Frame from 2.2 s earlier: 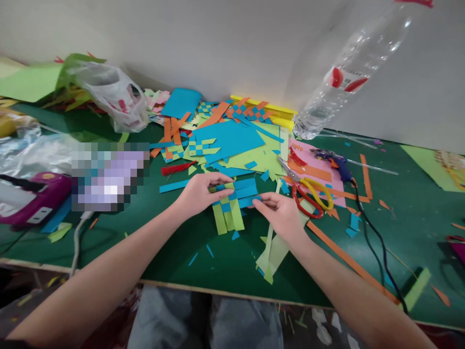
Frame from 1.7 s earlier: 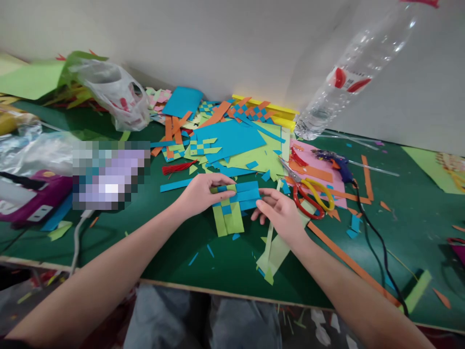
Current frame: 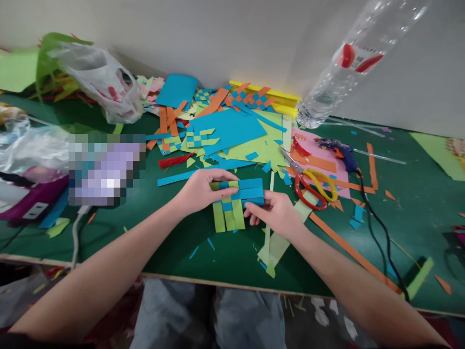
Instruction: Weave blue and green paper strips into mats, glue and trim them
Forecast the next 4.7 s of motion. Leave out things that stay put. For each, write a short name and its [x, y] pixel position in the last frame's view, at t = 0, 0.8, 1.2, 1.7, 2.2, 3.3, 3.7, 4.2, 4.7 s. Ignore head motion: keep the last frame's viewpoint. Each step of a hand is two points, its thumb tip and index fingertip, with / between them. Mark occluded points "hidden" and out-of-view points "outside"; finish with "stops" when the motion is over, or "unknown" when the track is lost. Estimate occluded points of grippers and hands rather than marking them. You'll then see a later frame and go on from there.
left hand: [238, 190]/[236, 183] [239, 192]/[237, 185] [238, 192]/[237, 185] [239, 193]/[238, 184] [225, 180]/[230, 176] [231, 200]/[234, 173] [232, 199]/[231, 177] [230, 196]/[233, 174] [230, 201]/[232, 184]
right hand: [244, 205]/[244, 206] [245, 203]/[247, 211] [246, 203]/[247, 209] [250, 202]/[248, 205] [252, 198]/[252, 186] [250, 201]/[238, 190] stops

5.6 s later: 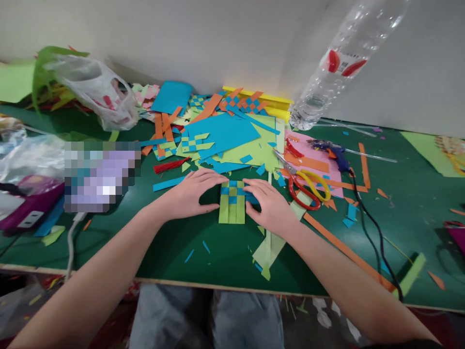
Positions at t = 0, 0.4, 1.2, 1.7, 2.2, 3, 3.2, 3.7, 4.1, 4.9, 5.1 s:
left hand: [219, 205]/[229, 182] [221, 204]/[228, 186] [219, 203]/[229, 186] [218, 204]/[228, 189] [227, 207]/[234, 186] [229, 188]/[236, 178] [235, 187]/[237, 178] [230, 199]/[233, 183] [230, 201]/[232, 184] [215, 180]/[214, 181] [216, 182]/[216, 181]
right hand: [250, 201]/[242, 191] [249, 202]/[242, 192] [252, 207]/[241, 190] [250, 206]/[240, 190] [249, 207]/[240, 191] [253, 185]/[242, 182] [251, 190]/[242, 186] [247, 202]/[239, 190] [245, 203]/[241, 196] [239, 206]/[234, 187] [234, 215]/[228, 187]

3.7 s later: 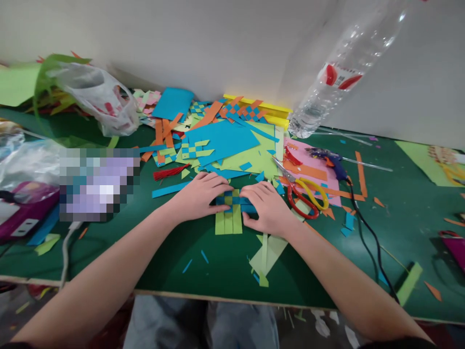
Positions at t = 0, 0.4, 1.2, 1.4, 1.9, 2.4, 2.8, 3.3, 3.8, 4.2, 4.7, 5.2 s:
left hand: [230, 207]/[232, 191] [229, 210]/[232, 192] [215, 188]/[214, 188] [216, 190]/[215, 188] [220, 194]/[218, 191] [225, 197]/[225, 188] [219, 194]/[226, 196] [219, 195]/[224, 199] [231, 223]/[231, 193] [230, 223]/[228, 194] [237, 228]/[241, 187] [246, 225]/[243, 191]
right hand: [246, 211]/[238, 198] [244, 211]/[240, 204] [238, 215]/[234, 195] [233, 224]/[228, 196] [229, 229]/[223, 201] [251, 200]/[251, 201] [245, 205]/[245, 205] [245, 205]/[245, 205] [244, 216]/[246, 212] [244, 216]/[246, 214] [250, 203]/[249, 201] [249, 202]/[245, 200]

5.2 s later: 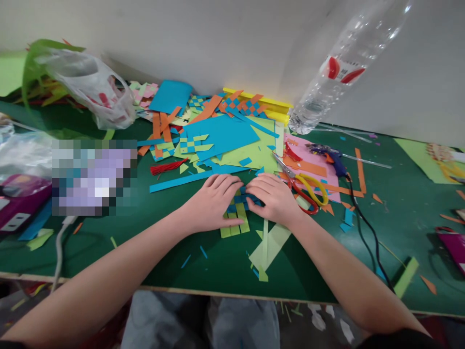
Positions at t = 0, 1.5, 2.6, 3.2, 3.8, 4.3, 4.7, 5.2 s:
left hand: [245, 220]/[243, 186] [225, 189]/[220, 193] [219, 187]/[220, 188] [228, 206]/[229, 194] [232, 203]/[234, 191] [236, 206]/[240, 196] stops
right hand: [249, 197]/[245, 195] [247, 198]/[244, 199] [242, 206]/[236, 195] [246, 203]/[246, 204] [252, 193]/[246, 193] [254, 192]/[246, 189] stops

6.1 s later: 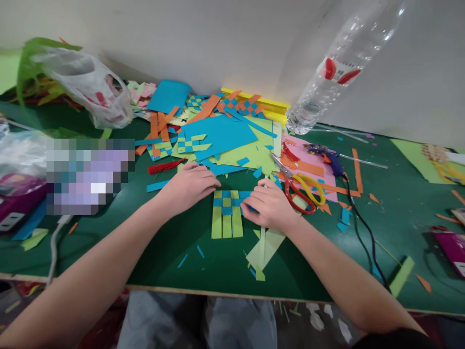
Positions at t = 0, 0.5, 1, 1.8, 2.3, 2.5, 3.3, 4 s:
blue and green woven paper mat: [229, 209] [231, 212] [234, 210] [238, 201] [230, 178] [230, 178] [222, 191] [215, 186]
left hand: [216, 186]/[218, 188] [222, 186]/[227, 177] [220, 191]/[236, 187] [230, 197]/[235, 198] [230, 184]/[227, 185] [229, 183]/[227, 183] [228, 179]/[228, 181] [223, 173]/[221, 166]
right hand: [242, 203]/[247, 208] [244, 200]/[252, 211] [244, 200]/[252, 210] [251, 190]/[244, 195] [249, 184]/[249, 189] [251, 184]/[250, 187] [240, 198]/[247, 206] [237, 206]/[258, 210]

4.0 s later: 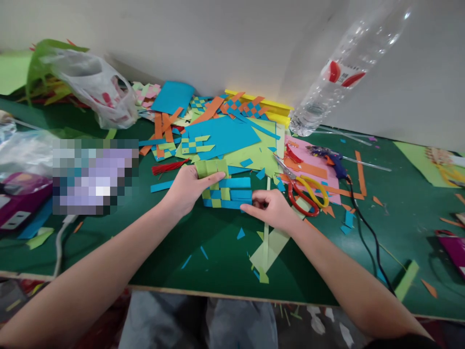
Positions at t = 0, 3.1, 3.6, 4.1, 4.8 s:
left hand: [227, 174]/[225, 167] [235, 184]/[231, 181] [234, 183]/[229, 183] [232, 180]/[229, 179] [231, 177]/[228, 173]
right hand: [241, 207]/[262, 211] [246, 196]/[238, 191] [246, 196]/[236, 192] [243, 197]/[242, 195] [242, 199]/[247, 200]

